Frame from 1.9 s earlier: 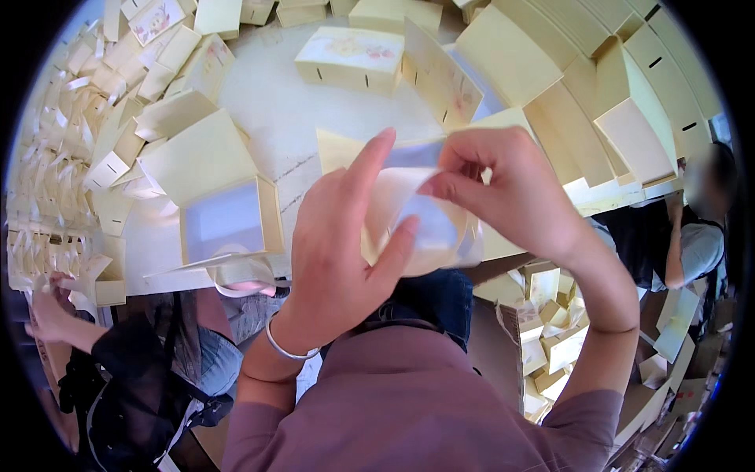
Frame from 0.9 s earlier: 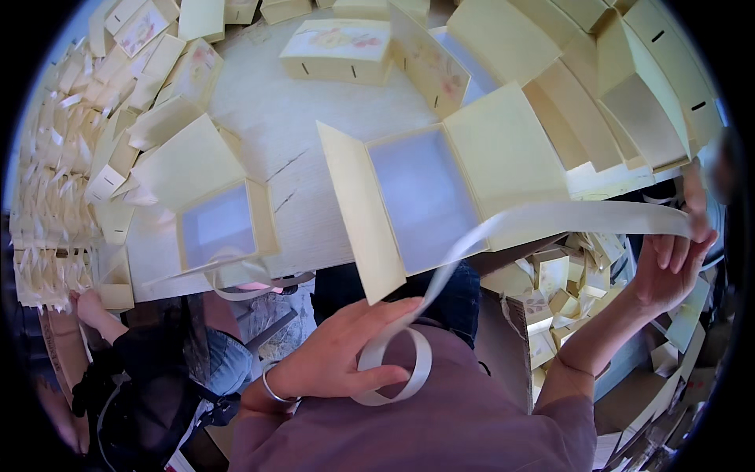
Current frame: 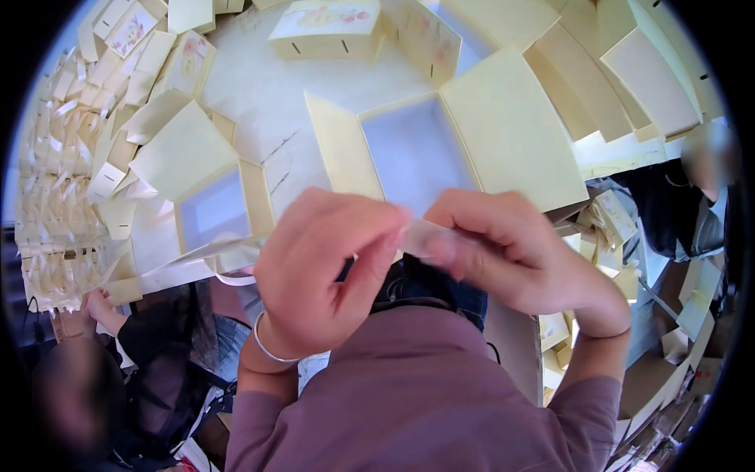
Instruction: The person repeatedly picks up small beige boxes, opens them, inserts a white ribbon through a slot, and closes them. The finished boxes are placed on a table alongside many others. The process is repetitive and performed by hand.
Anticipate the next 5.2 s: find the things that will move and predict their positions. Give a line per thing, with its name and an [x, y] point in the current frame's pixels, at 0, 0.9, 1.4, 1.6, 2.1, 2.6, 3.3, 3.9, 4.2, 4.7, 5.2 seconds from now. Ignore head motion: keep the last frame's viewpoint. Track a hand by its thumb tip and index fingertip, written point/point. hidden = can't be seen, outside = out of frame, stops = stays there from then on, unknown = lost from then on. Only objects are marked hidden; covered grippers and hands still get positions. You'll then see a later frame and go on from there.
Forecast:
beige gift box with floral lid: [419, 159] [420, 183] [413, 173] [421, 158] [413, 159] [413, 159] [413, 159] [409, 153] [414, 152] stops
white satin ribbon: [422, 238] [444, 213] [406, 169] [584, 171] [643, 174] [401, 132] [362, 179] [488, 115] [485, 118] [498, 118] [496, 119]
left hand: [377, 231]/[376, 208] [364, 186]/[357, 168] [347, 159]/[348, 149] [322, 135]/[345, 131] [261, 141]/[269, 124] [360, 210]/[298, 156] [369, 170]/[360, 169] [348, 209]/[346, 197] [353, 213]/[353, 204] [358, 213]/[359, 204] [361, 211]/[362, 203]
right hand: [439, 235]/[441, 241] [391, 142]/[395, 147] [441, 179]/[397, 121] unknown

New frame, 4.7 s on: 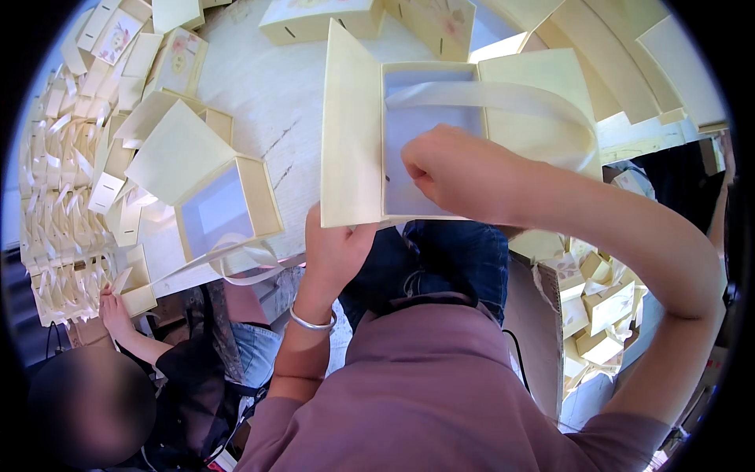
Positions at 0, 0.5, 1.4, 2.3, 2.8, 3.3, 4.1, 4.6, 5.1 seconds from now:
beige gift box with floral lid: [431, 132] [433, 135] [438, 138] [429, 180] [337, 162] [264, 227] [185, 221] stops
white satin ribbon: [519, 97] [517, 99] [517, 99] [279, 309] [266, 261] [249, 307] [222, 282] stops
beige gift box with floral lid: [217, 212] [217, 212] [217, 212] [217, 212] [215, 214] [187, 265] [126, 239] stops
white satin ribbon: [245, 261] [245, 261] [245, 261] [245, 261] [236, 272] [221, 307] [159, 298] hidden hidden
beige gift box with floral lid: hidden hidden hidden hidden [128, 75] [128, 75] [128, 75] [128, 75] [97, 40]
left hand: [373, 205]/[373, 194] [375, 203]/[376, 194] [383, 205]/[381, 190] [180, 358]/[184, 357] [210, 266]/[190, 251] [192, 312]/[198, 314] [345, 329]/[332, 291] [152, 69]/[138, 39] unknown
right hand: [422, 182]/[429, 180] [422, 170]/[434, 170] [423, 183]/[431, 181] [474, 255]/[480, 246] [415, 236]/[407, 194] [351, 267]/[338, 252] [289, 117]/[270, 83] [336, 132]/[324, 107] [334, 124]/[325, 89]

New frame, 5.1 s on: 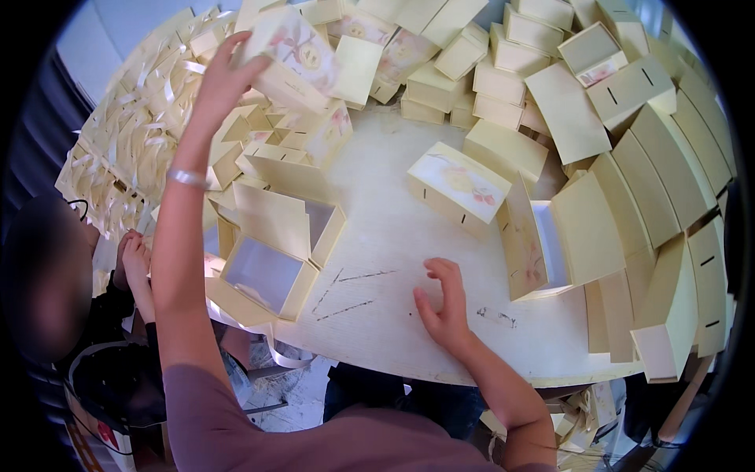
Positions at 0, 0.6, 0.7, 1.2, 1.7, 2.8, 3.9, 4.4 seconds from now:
beige gift box with floral lid: [293, 59] [445, 320] [448, 326] [439, 319] [406, 337] [427, 327] stops
white satin ribbon: hidden hidden hidden hidden hidden [407, 306] [481, 400] [414, 322]
left hand: [268, 60]/[253, 37] [393, 330]/[393, 302] [386, 356]/[379, 332] [415, 356]/[443, 304] [345, 327]/[355, 310] [367, 315]/[349, 256] [428, 336]/[473, 320] [389, 317]/[400, 290]
right hand: [420, 291]/[430, 266] [454, 384]/[476, 339] [461, 373]/[478, 332] [472, 310]/[484, 278] [384, 304]/[411, 275] [432, 342]/[434, 334] [458, 367]/[450, 335] [419, 326]/[419, 330]

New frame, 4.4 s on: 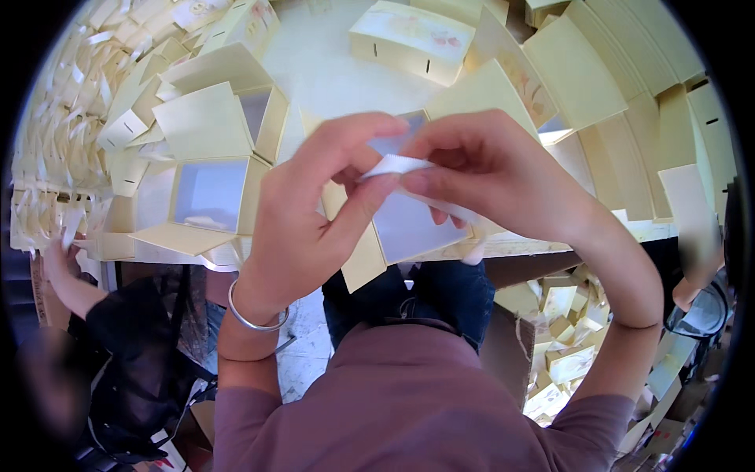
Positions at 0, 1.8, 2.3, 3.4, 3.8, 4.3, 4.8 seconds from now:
beige gift box with floral lid: [413, 201] [413, 201] [413, 201] [413, 201] [413, 201] [427, 178] [398, 180]
white satin ribbon: [407, 175] [515, 113] [455, 117] [524, 34] [444, 126] [486, 264] [487, 281]
left hand: [371, 175]/[376, 130] [308, 147]/[327, 141] [282, 163]/[296, 158] [258, 193]/[256, 174] [401, 193]/[349, 132] [329, 164]/[328, 135] [351, 258]/[347, 233]

